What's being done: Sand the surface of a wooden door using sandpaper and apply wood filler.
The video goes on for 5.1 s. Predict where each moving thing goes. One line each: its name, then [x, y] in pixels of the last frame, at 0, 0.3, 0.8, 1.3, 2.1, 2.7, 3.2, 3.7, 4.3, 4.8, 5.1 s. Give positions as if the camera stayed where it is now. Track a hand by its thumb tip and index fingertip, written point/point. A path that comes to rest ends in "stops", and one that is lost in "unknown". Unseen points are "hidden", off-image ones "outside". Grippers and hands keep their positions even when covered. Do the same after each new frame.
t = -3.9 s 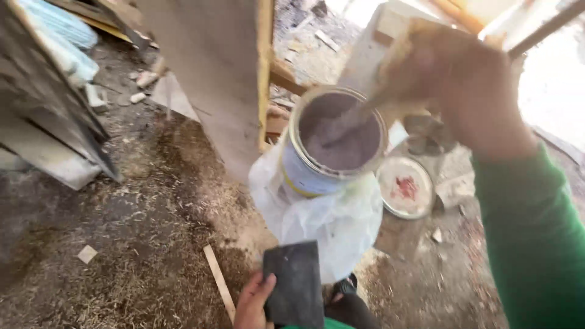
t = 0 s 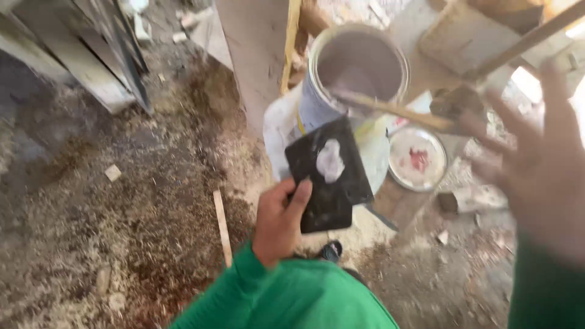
dark metal scraper plate with filler blob: [325, 174] [316, 192] [304, 228] [315, 232] [309, 231] [306, 229] [322, 228] [375, 266] outside outside outside
plain metal scraper blade: [352, 178] [355, 215] [426, 226] [459, 186] [424, 180] [426, 177] [446, 195] [418, 284] outside outside outside
left hand: [310, 192]/[317, 201] [299, 215]/[301, 233] [282, 232]/[291, 222] [293, 232]/[301, 206] [291, 226]/[298, 207] [288, 223]/[296, 204] [305, 219]/[316, 205] [368, 244]/[383, 242] outside outside outside
right hand: [478, 189]/[528, 118] [336, 258]/[335, 241] [437, 247]/[446, 233] [466, 193]/[474, 181] [436, 186]/[429, 177] [436, 183]/[427, 175] [451, 205]/[449, 190] [400, 307]/[398, 281] outside outside outside

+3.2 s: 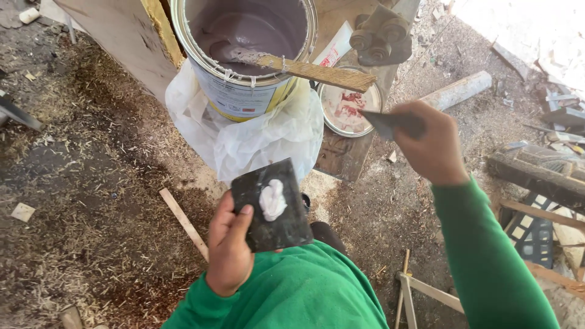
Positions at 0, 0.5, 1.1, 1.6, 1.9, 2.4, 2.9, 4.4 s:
dark metal scraper plate with filler blob: [271, 206] [336, 224] [404, 297] outside outside outside outside outside
plain metal scraper blade: [388, 123] [380, 232] [436, 307] outside outside outside outside outside
left hand: [248, 204]/[257, 182] [323, 205]/[338, 196] [399, 280]/[407, 271] outside outside outside outside outside
right hand: [395, 132]/[391, 117] [368, 261]/[361, 237] outside/[434, 314] outside outside outside outside outside

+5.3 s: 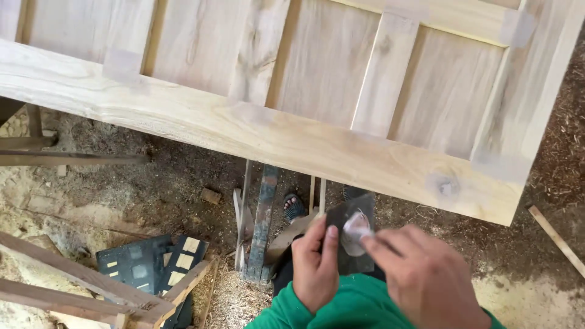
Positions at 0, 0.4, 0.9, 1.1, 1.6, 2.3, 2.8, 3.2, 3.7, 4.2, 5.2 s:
dark metal scraper plate with filler blob: [351, 235] [350, 243] [335, 240] [328, 252] [340, 251] [347, 255] [350, 257] [351, 244] [378, 276] [375, 282] [359, 215]
plain metal scraper blade: [370, 237] [375, 230] [359, 226] [351, 244] [368, 247] [382, 280] [393, 268] [403, 277] [492, 264] [473, 261] [427, 273]
left hand: [334, 227]/[340, 216] [333, 231]/[336, 217] [319, 232]/[323, 216] [314, 237]/[319, 221] [324, 238]/[331, 225] [329, 244]/[340, 228] [328, 248]/[337, 232] [326, 238]/[337, 219] [352, 253]/[369, 238] [351, 251]/[367, 232] [332, 217]/[339, 196]
right hand: [392, 262]/[370, 237] [397, 260]/[374, 232] [386, 261]/[360, 236] [378, 267]/[354, 243] [385, 278]/[366, 252] [398, 308]/[377, 276] [409, 305]/[386, 275] [413, 325]/[401, 298] [496, 271]/[499, 242] [469, 253]/[474, 223] [427, 304]/[418, 278]

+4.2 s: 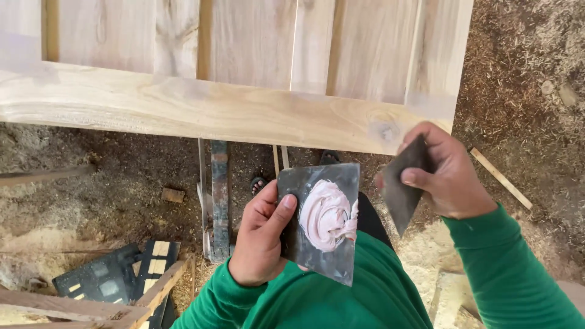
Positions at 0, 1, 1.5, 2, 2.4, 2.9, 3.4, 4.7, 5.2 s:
dark metal scraper plate with filler blob: [319, 222] [297, 164] [318, 196] [332, 241] [334, 230] [322, 232] [323, 195] [307, 162] [306, 164]
plain metal scraper blade: [404, 185] [361, 201] [341, 191] [375, 196] [392, 239] [380, 226] [387, 194] [412, 148] [400, 156]
left hand: [292, 197]/[306, 178] [270, 169]/[276, 149] [298, 197]/[306, 175] [311, 210]/[326, 198] [309, 204]/[323, 192] [296, 207]/[308, 194] [307, 178]/[314, 165] [290, 152]/[295, 145] [289, 157]/[294, 149]
right hand: [398, 178]/[402, 152] [366, 230]/[352, 206] [346, 217]/[335, 191] [371, 191]/[381, 157] [388, 234]/[392, 204] [374, 224]/[383, 196] [387, 220]/[371, 207] [416, 163]/[399, 148] [411, 173]/[391, 157]

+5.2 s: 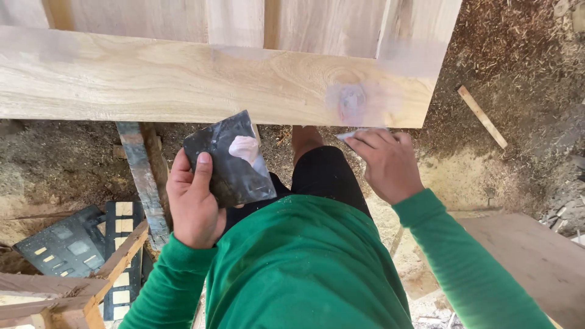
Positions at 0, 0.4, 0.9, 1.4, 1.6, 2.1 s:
dark metal scraper plate with filler blob: [229, 161] [256, 179] [243, 176] [210, 162] stops
plain metal scraper blade: [358, 135] [296, 182] [305, 180] [335, 92] [339, 100] [344, 100]
left hand: [204, 154]/[211, 141] [226, 166]/[232, 150] [221, 165]/[228, 147] [185, 154]/[193, 140] stops
right hand: [370, 156]/[347, 136] [301, 212]/[295, 214] [314, 215]/[285, 199] [343, 105]/[329, 79] [341, 118]/[323, 94] [349, 116]/[329, 93]

